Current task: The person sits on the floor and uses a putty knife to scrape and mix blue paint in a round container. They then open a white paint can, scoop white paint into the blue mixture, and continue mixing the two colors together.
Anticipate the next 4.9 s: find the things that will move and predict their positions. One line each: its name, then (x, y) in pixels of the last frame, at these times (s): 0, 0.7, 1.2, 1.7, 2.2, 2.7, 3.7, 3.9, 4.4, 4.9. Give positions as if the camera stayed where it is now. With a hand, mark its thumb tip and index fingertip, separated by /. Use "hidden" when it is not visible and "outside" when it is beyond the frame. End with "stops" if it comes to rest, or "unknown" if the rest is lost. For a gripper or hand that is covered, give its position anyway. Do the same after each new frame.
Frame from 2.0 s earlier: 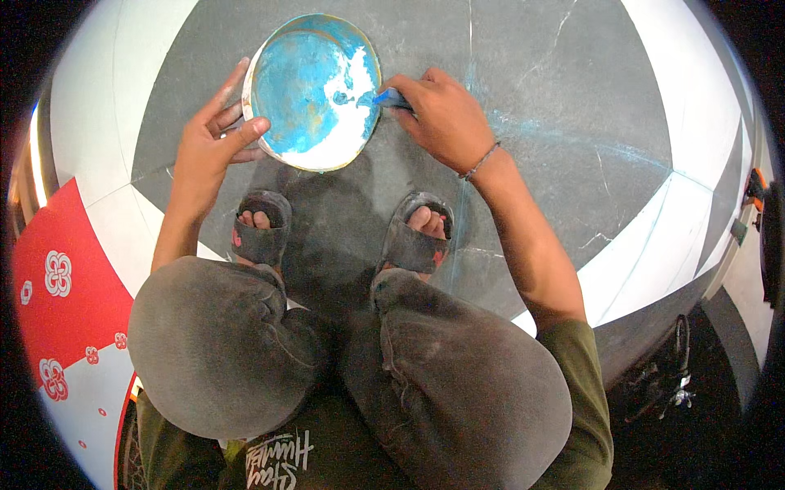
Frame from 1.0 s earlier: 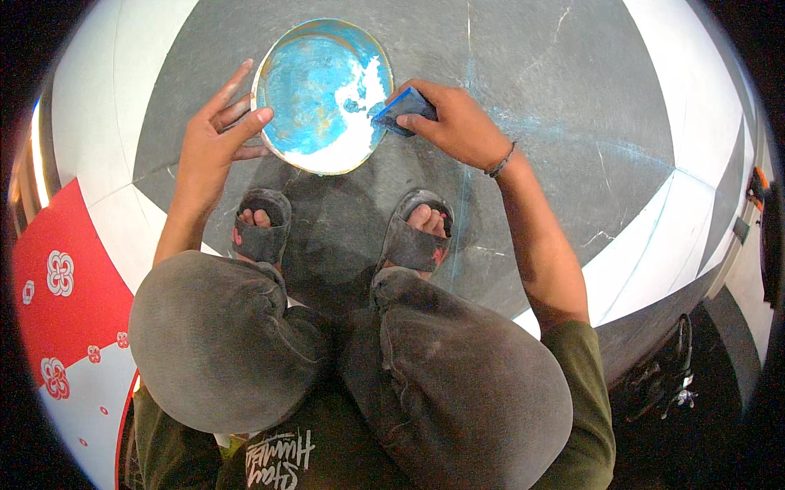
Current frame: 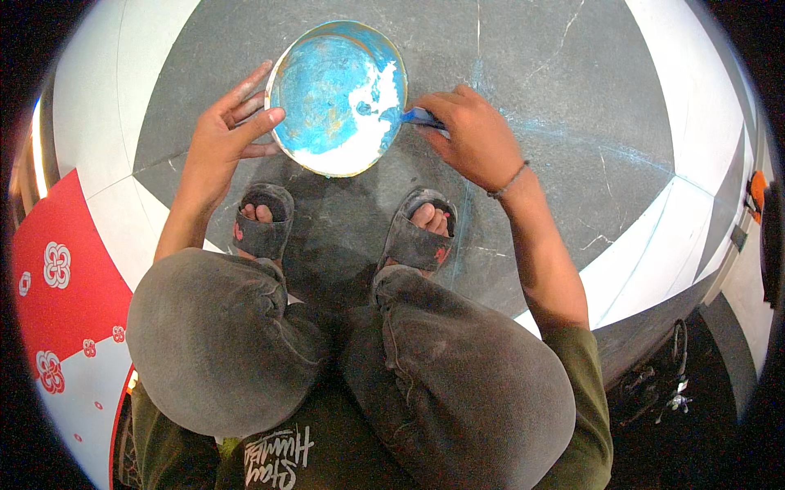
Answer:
small blue plastic scraper: (422, 119) (431, 120) (499, 96) (513, 89) (480, 89) (499, 70) (527, 130) (499, 122) (505, 128) (501, 137)
right hand: (428, 129)/(421, 110) (429, 130)/(425, 113) (495, 103)/(502, 88) (512, 97)/(518, 87) (489, 106)/(481, 85) (506, 80)/(501, 65) (523, 139)/(524, 119) (501, 134)/(503, 111) (507, 150)/(500, 119) (505, 154)/(500, 129)

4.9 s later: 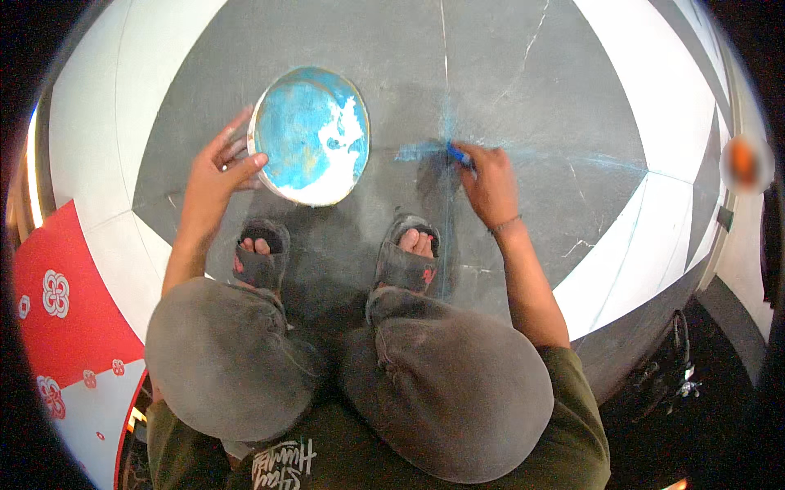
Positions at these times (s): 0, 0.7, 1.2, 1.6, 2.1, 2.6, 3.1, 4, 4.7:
round tin with blue and white paint: (309, 136) (312, 137) (309, 136) (305, 136) (305, 136) (301, 142) (218, 256) (677, 412) outside
small blue plastic scraper: (459, 154) (448, 104) (464, 182) (426, 183) (380, 165) (493, 176) (584, 355) outside outside
left hand: (263, 156)/(247, 112) (264, 150)/(247, 112) (258, 150)/(241, 109) (253, 146)/(238, 110) (250, 146)/(237, 112) (249, 160)/(234, 121) (140, 339)/(108, 216) (667, 454)/(664, 387) outside
right hand: (465, 169)/(457, 147) (461, 110)/(447, 96) (467, 195)/(464, 176) (431, 193)/(433, 172) (383, 176)/(389, 153) (485, 177)/(499, 158) (572, 364)/(599, 343) outside outside

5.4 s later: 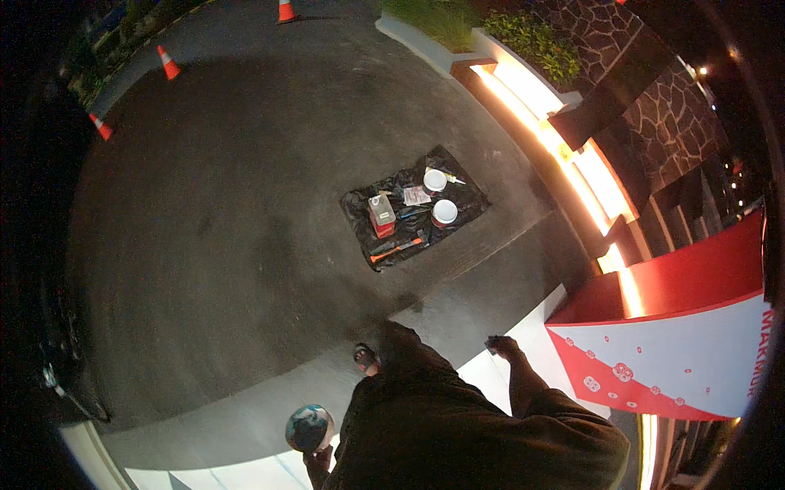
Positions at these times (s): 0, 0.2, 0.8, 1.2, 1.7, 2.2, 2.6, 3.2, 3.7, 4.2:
round tin with blue and white paint: (309, 429) (286, 383) (229, 268) (221, 148) (350, 71) (396, 103) (404, 132) (402, 153) stops
small blue plastic scraper: (492, 344) (504, 349) (403, 159) (390, 171) (376, 183) (358, 137) (389, 162) (414, 165) stops
red rectangular LEM 168 can: (381, 216) (381, 216) (381, 216) (381, 216) (381, 216) (381, 216) (381, 216) (394, 220) (371, 240) (346, 251)
left hand: (302, 446)/(308, 438) (263, 408)/(272, 403) (215, 270)/(224, 277) (212, 145)/(215, 153) (335, 79)/(336, 76) (390, 85)/(396, 92) (410, 113)/(414, 121) (415, 143)/(417, 153) (410, 140)/(412, 150) (411, 139)/(414, 149)
right hand: (485, 346)/(488, 348) (479, 356)/(479, 355) (394, 166)/(402, 165) (388, 260)/(389, 267) (372, 184)/(376, 195) (353, 137)/(358, 149) (383, 164)/(391, 172) (402, 209)/(410, 221) (372, 228)/(363, 245) (339, 250)/(340, 254)

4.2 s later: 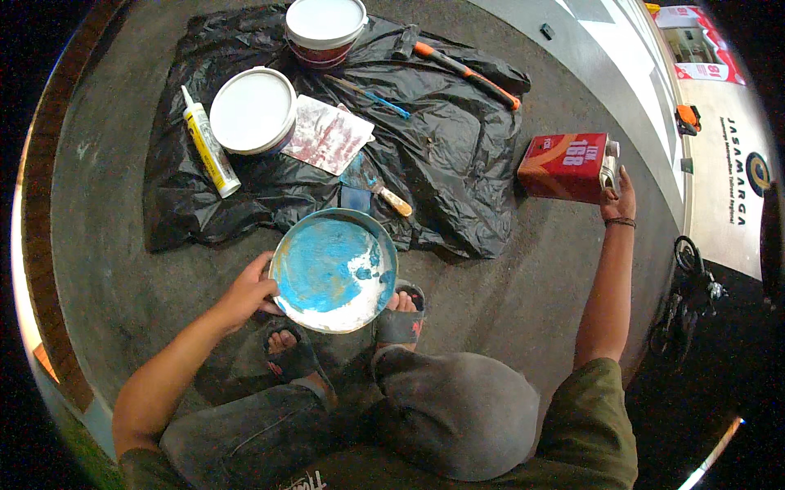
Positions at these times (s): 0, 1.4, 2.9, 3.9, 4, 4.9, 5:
round tin with blue and white paint: (334, 271) (319, 258) (402, 209) (410, 211) (412, 214) (393, 230) (408, 237)
metal putty knife with wooden handle: (381, 191) (375, 184) (444, 188) (420, 255) (412, 267) (441, 238) (477, 223)
left hand: (278, 288)/(281, 257) (275, 293)/(267, 253) (400, 165)/(399, 151) (397, 182)/(399, 165) (393, 185)/(394, 169) (345, 198)/(350, 185) (358, 205)/(366, 193)
right hand: (621, 165)/(612, 162) (399, 212)/(402, 188) (461, 206)/(467, 194) (425, 268)/(431, 267) (415, 280)/(421, 279) (442, 258)/(436, 261) (465, 245)/(463, 246)

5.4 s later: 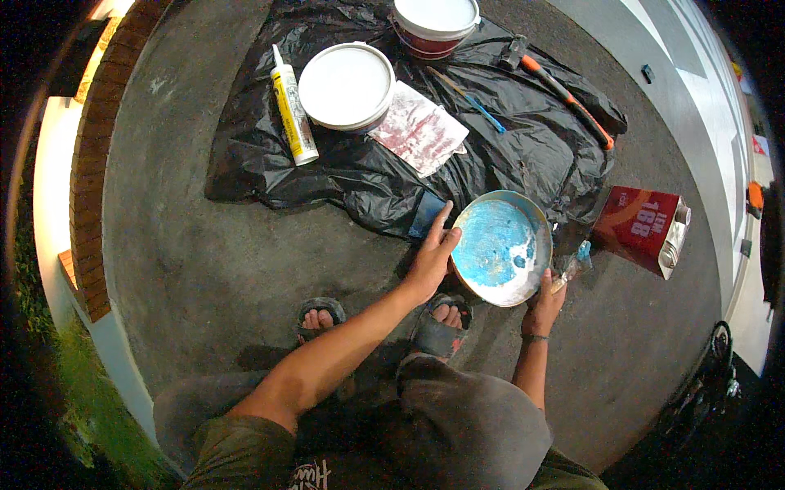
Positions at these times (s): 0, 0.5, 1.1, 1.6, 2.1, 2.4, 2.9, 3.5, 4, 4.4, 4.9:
round tin with blue and white paint: (500, 247) (547, 242) (554, 235) (491, 218) (477, 220) (476, 217) (475, 218) (472, 218) (492, 227) (501, 234) (505, 241)
small blue plastic scraper: (428, 216) (428, 216) (418, 219) (417, 227) hidden hidden hidden hidden hidden (431, 229) (431, 229)
metal putty knife with wooden handle: (570, 267) (615, 281) (619, 282) (577, 246) (574, 224) (545, 208) (553, 212) (556, 218) (535, 217) (518, 230) (536, 217)
left hand: (456, 228)/(450, 207) (444, 258)/(455, 241) (427, 259)/(427, 255) (442, 282)/(440, 275) (431, 202)/(417, 188) (432, 210)/(419, 193) (433, 209)/(420, 193) (430, 212)/(416, 204) (471, 232)/(459, 196) (493, 256)/(482, 198) (494, 276)/(497, 207)
right hand: (547, 270)/(549, 266) (585, 275)/(584, 265) (589, 273)/(593, 262) (538, 244)/(553, 236) (557, 236)/(562, 235) (538, 229)/(549, 222) (545, 232)/(555, 222) (548, 238)/(559, 230) (531, 237)/(544, 216) (520, 253)/(530, 231) (532, 242)/(544, 220)

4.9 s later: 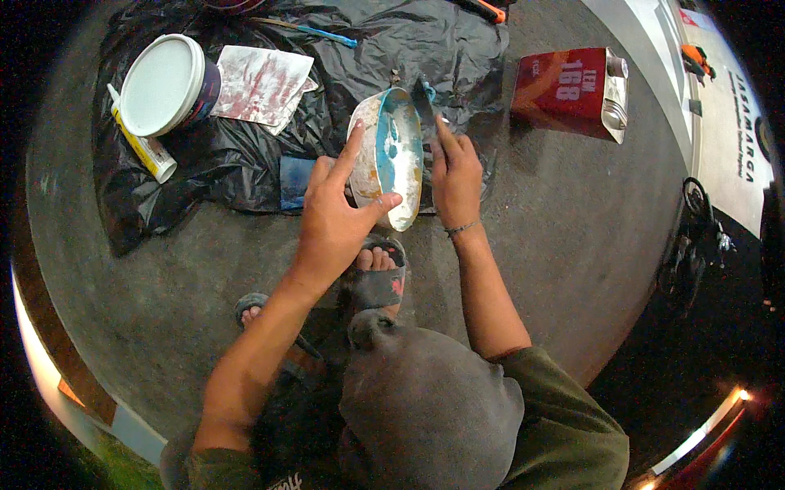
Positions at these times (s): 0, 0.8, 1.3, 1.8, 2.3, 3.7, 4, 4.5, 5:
round tin with blue and white paint: (386, 158) (357, 124) (348, 127) (337, 116) (347, 126) (344, 123) (340, 125) (355, 129) (365, 132)
metal putty knife with wooden handle: (428, 118) (447, 107) (383, 164) (372, 126) (395, 129) (457, 121) (462, 120) (426, 101) (412, 137)
left hand: (392, 203)/(359, 124) (349, 163)/(312, 107) (356, 172)/(315, 111) (338, 164)/(305, 110) (359, 168)/(317, 101) (349, 156)/(314, 107) (349, 158)/(310, 99) (361, 173)/(314, 104) (384, 184)/(328, 107)
right hand: (434, 146)/(439, 117) (452, 143)/(459, 110) (414, 191)/(403, 163) (402, 157)/(391, 128) (414, 152)/(412, 129) (456, 144)/(465, 124) (468, 147)/(477, 128) (429, 133)/(436, 109) (417, 159)/(421, 138)

